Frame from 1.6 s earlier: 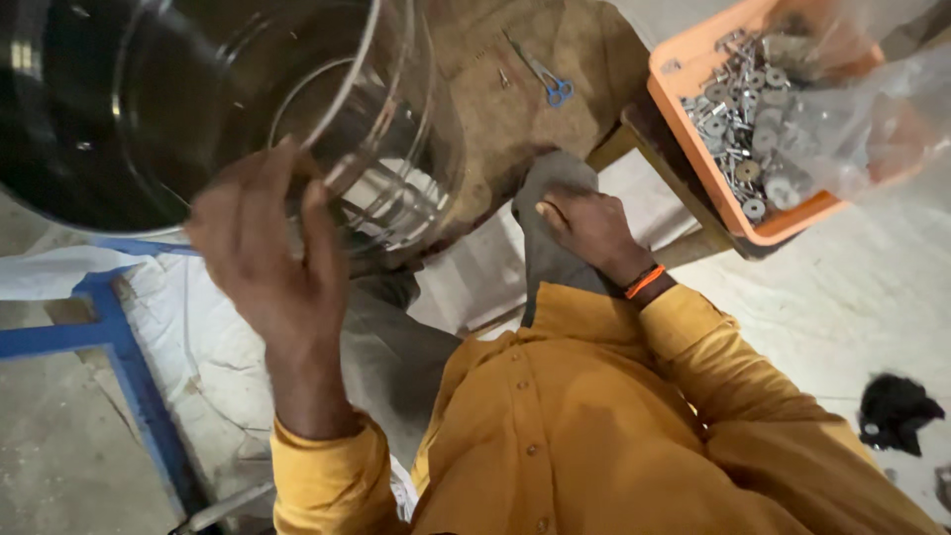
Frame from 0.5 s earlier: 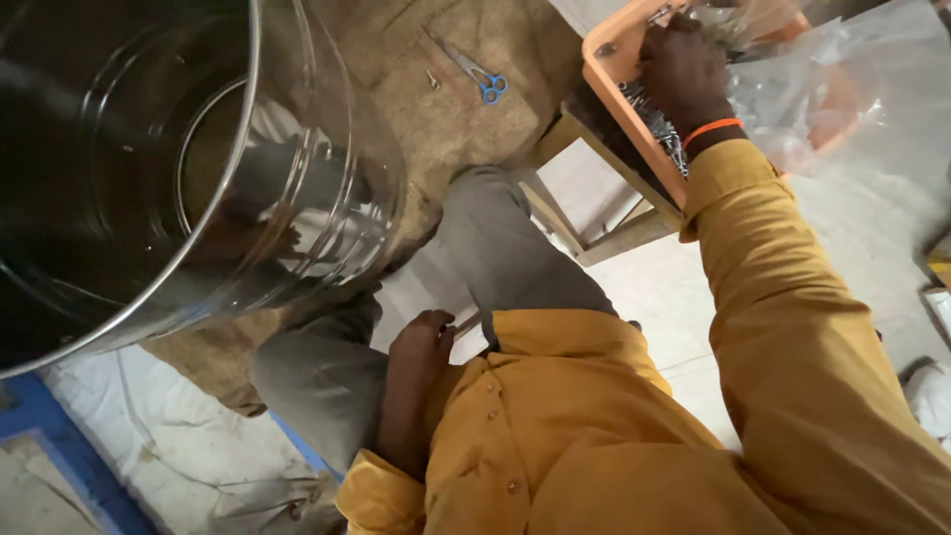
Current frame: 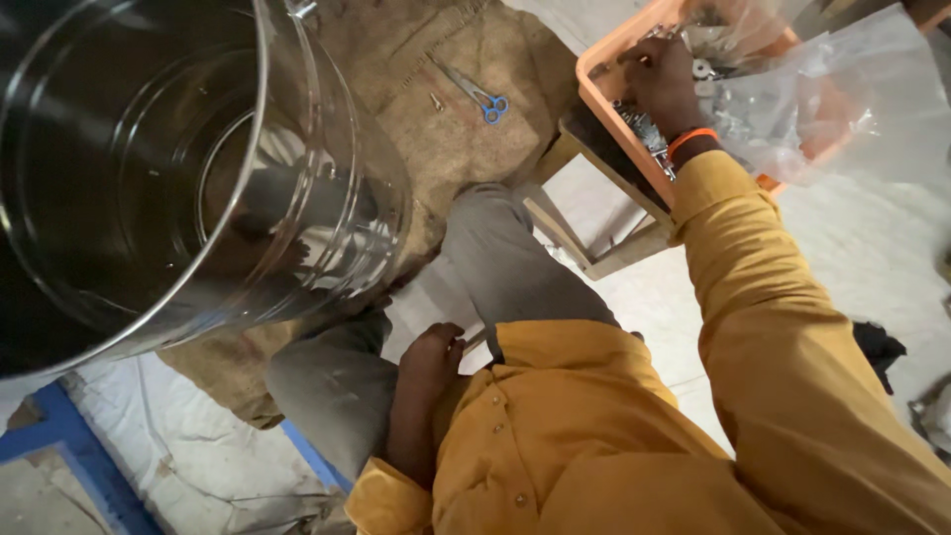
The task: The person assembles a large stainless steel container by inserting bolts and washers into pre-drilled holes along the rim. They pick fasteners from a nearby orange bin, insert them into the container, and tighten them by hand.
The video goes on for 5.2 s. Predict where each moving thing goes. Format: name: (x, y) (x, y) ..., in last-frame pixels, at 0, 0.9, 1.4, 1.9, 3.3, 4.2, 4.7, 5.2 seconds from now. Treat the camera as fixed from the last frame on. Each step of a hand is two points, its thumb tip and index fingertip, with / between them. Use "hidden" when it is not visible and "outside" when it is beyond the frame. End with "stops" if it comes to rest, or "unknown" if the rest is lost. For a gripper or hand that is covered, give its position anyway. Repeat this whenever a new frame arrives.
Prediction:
steel eye bolt: hidden hidden hidden (510, 233) (442, 296) (451, 294) (456, 295) (429, 245)
left hand: (460, 342)/(459, 331) (482, 340)/(477, 330) (481, 340)/(477, 333) (431, 294)/(453, 290) (435, 298)/(439, 304) (441, 308)/(438, 303) (441, 314)/(439, 303) (431, 311)/(434, 303)
right hand: (629, 65)/(623, 59) (568, 47)/(587, 55) (560, 64)/(578, 53) (520, 231)/(518, 230) (454, 302)/(444, 297) (457, 304)/(458, 293) (462, 298)/(460, 294) (443, 248)/(444, 244)

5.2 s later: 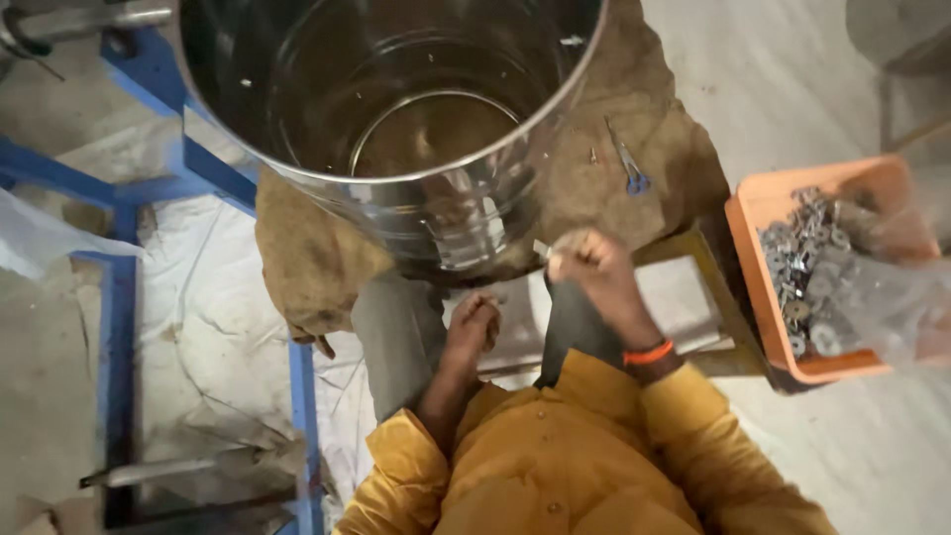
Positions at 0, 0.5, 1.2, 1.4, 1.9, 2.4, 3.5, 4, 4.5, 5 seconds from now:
large stainless steel drum: (404, 97) (404, 97) (404, 97) (404, 97) (404, 97) (408, 66) (398, 78) stops
steel eye bolt: (545, 250) (549, 150) (554, 145) (551, 153) (551, 156) (547, 155) (548, 138) (563, 156) (567, 157) (568, 164)
round metal washer: (496, 299) hidden hidden hidden (364, 251) (314, 173) hidden hidden hidden hidden
left hand: (496, 306)/(502, 302) (497, 314)/(504, 304) (501, 309)/(509, 303) (493, 310)/(501, 299) (375, 256)/(374, 231) (343, 163)/(314, 168) (527, 106)/(534, 100) (544, 129)/(554, 120) (556, 142)/(562, 125) (562, 128)/(563, 122)
right hand: (555, 258)/(559, 256) (562, 159)/(569, 152) (557, 163)/(564, 143) (555, 164)/(561, 148) (555, 162)/(567, 153) (557, 159)/(571, 154) (564, 152)/(572, 141) (568, 157)/(569, 151) (567, 155)/(573, 153) (568, 159)/(572, 158)

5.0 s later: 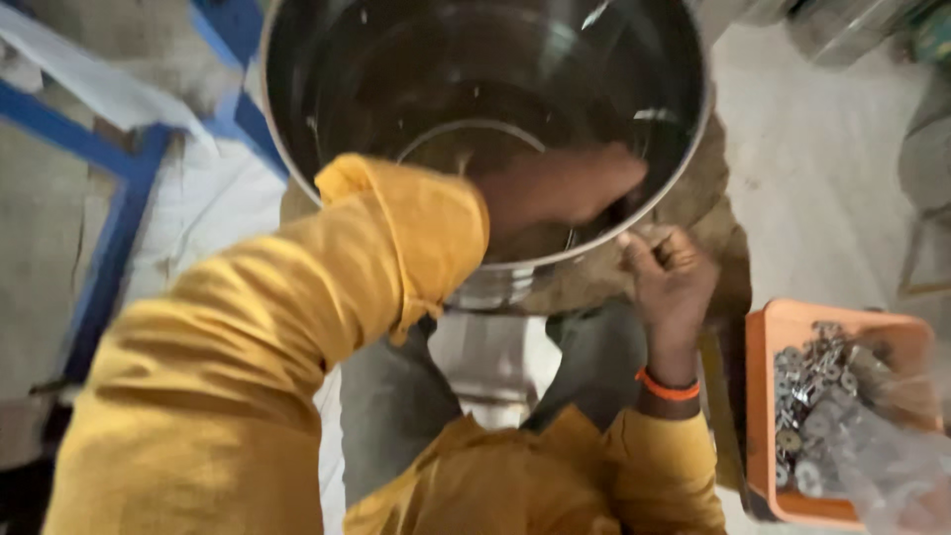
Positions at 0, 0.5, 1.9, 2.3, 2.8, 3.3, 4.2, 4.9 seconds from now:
left hand: (627, 196)/(630, 191) (636, 182)/(635, 174) (640, 197)/(642, 182) (635, 186)/(643, 177) (627, 190)/(632, 182) (633, 225)/(633, 204) (635, 207)/(647, 201) (628, 201)/(642, 199)
right hand: (624, 231)/(629, 231) (625, 230)/(627, 231) (622, 227)/(612, 243) (636, 227)/(632, 238) (644, 225)/(629, 243) (633, 200)/(633, 223) (639, 236)/(635, 269) (641, 236)/(634, 255)

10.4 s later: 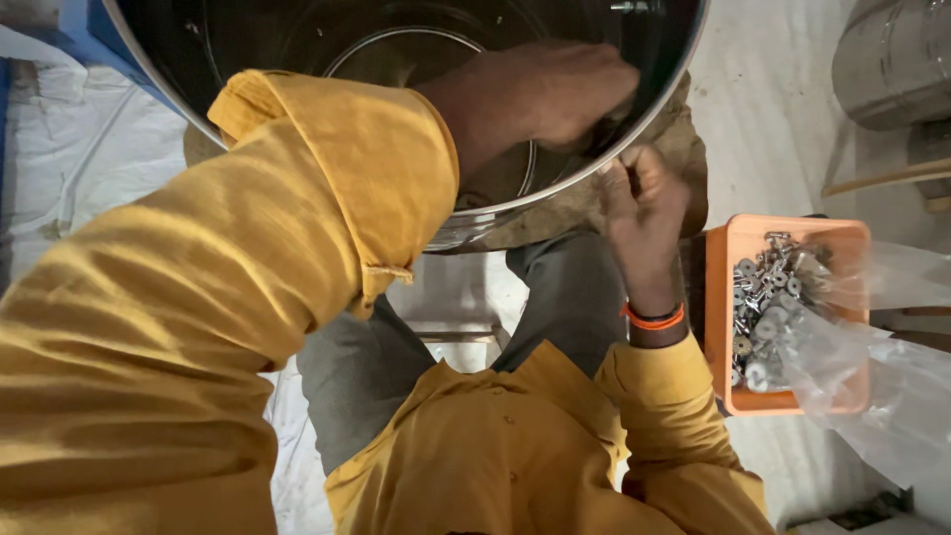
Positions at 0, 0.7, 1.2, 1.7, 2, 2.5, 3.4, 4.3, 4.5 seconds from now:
large stainless steel drum: (409, 67) (409, 67) (409, 16) (423, 7) outside outside outside stops
steel eye bolt: hidden (594, 147) (594, 147) (619, 114) (622, 109) (622, 62) stops
left hand: (586, 127)/(606, 115) (577, 70)/(567, 36) (354, 226)/(319, 173) (441, 228)/(382, 208) (448, 227)/(384, 208) (472, 214)/(406, 207) (460, 319)/(466, 309) (457, 318)/(458, 311) (456, 321)/(457, 314)
right hand: (601, 159)/(600, 176) (620, 230)/(615, 224) (597, 247)/(620, 225) (632, 124)/(616, 152) (633, 107)/(616, 141) (655, 121)/(614, 152) (760, 317)/(762, 298) (779, 296)/(777, 295) (750, 287)/(750, 287)

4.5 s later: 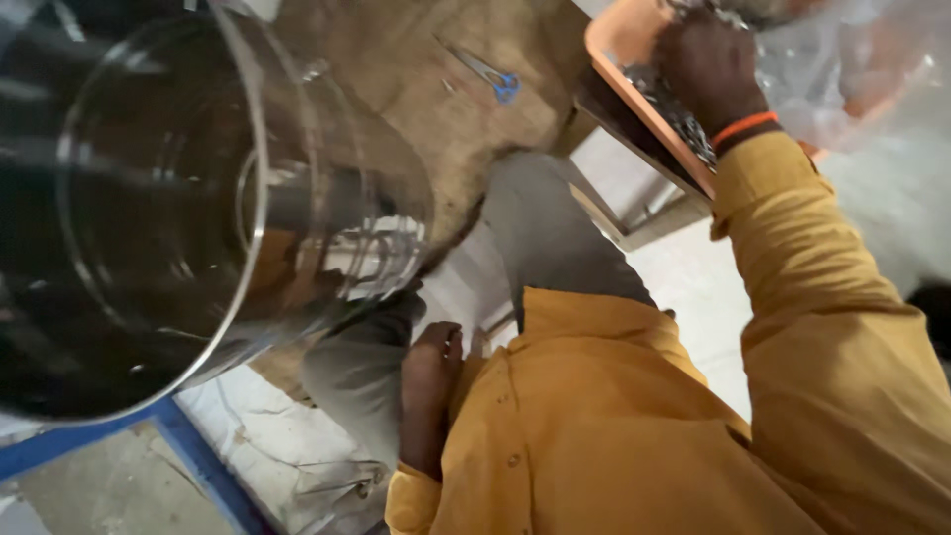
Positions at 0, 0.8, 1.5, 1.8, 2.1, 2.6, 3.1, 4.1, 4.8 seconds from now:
steel eye bolt: hidden hidden (450, 308) (444, 318) (449, 317) (457, 307) (445, 304) (382, 274) hidden
left hand: (458, 335)/(456, 328) (446, 317)/(448, 306) (436, 312)/(434, 312) (443, 314)/(444, 313) (443, 318)/(449, 313) (449, 316)/(457, 308) (433, 318)/(433, 313) (629, 117)/(635, 102) (679, 69)/(688, 48)
right hand: (669, 58)/(670, 58) (474, 282)/(472, 274) (456, 311)/(447, 300) (451, 321)/(455, 309) (453, 318)/(460, 303) (463, 312)/(454, 287) (451, 309)/(433, 297) (427, 271)/(421, 269) (483, 267)/(477, 266)

